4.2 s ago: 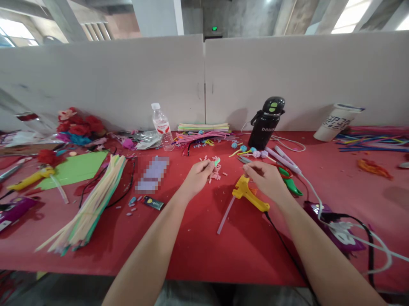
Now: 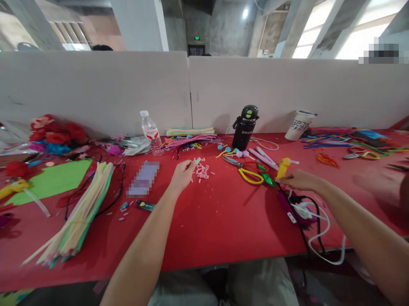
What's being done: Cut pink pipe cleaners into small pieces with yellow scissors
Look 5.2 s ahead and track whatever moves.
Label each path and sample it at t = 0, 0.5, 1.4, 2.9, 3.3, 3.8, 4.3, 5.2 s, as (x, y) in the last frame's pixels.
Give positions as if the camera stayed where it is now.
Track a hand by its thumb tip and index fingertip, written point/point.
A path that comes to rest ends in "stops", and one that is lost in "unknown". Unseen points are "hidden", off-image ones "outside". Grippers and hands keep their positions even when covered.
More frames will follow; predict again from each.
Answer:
short light green pipe cleaner stem: (197, 161) (198, 162) (197, 164) (202, 167) (204, 165) (205, 166) (205, 165) (172, 169)
left hand: (197, 162)/(196, 170) (198, 162)/(197, 171) (197, 164)/(195, 173) (205, 167)/(206, 167) (205, 165)/(205, 168) (205, 165)/(209, 172) (204, 164)/(207, 174) (176, 173)/(172, 178)
right hand: (278, 181)/(291, 187) (274, 179)/(279, 188) (208, 169)/(208, 171) (214, 172)/(210, 173) (206, 179)/(205, 182) (207, 181)/(208, 185) (206, 183)/(208, 189) (244, 171)/(248, 166)

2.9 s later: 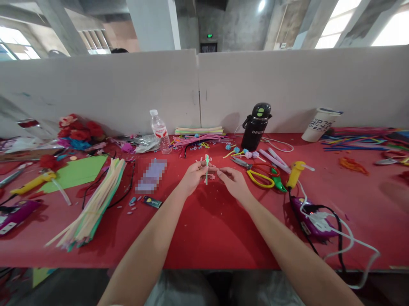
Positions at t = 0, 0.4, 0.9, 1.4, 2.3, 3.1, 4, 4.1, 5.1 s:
yellow-handled scissors: (254, 173) (254, 173) (254, 173) (254, 173) (251, 168) (239, 169) (233, 173) (233, 173) (238, 175)
short light green pipe cleaner stem: (207, 167) (209, 165) (210, 166) (210, 165) (178, 167) hidden (177, 174) stops
left hand: (210, 167)/(211, 167) (210, 165)/(211, 168) (211, 165)/(214, 172) (210, 163)/(212, 174) (182, 171)/(178, 176) (191, 175)/(189, 174) (210, 174)/(213, 173) (207, 170)/(209, 169) (201, 166)/(200, 164)
right hand: (219, 172)/(216, 173) (210, 179)/(210, 182) (212, 181)/(213, 185) (211, 183)/(213, 190) (253, 172)/(257, 167) (234, 170)/(244, 168) (225, 176)/(231, 181) (225, 176)/(232, 180) (233, 177)/(246, 180)

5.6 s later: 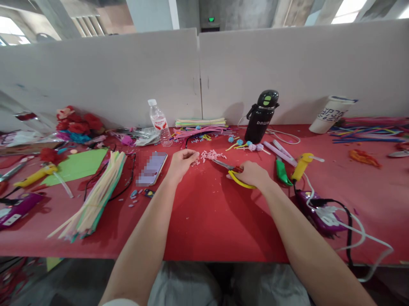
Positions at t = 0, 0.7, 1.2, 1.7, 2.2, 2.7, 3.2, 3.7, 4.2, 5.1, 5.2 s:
left hand: (198, 154)/(197, 155) (200, 157)/(200, 163) (200, 157)/(198, 165) stops

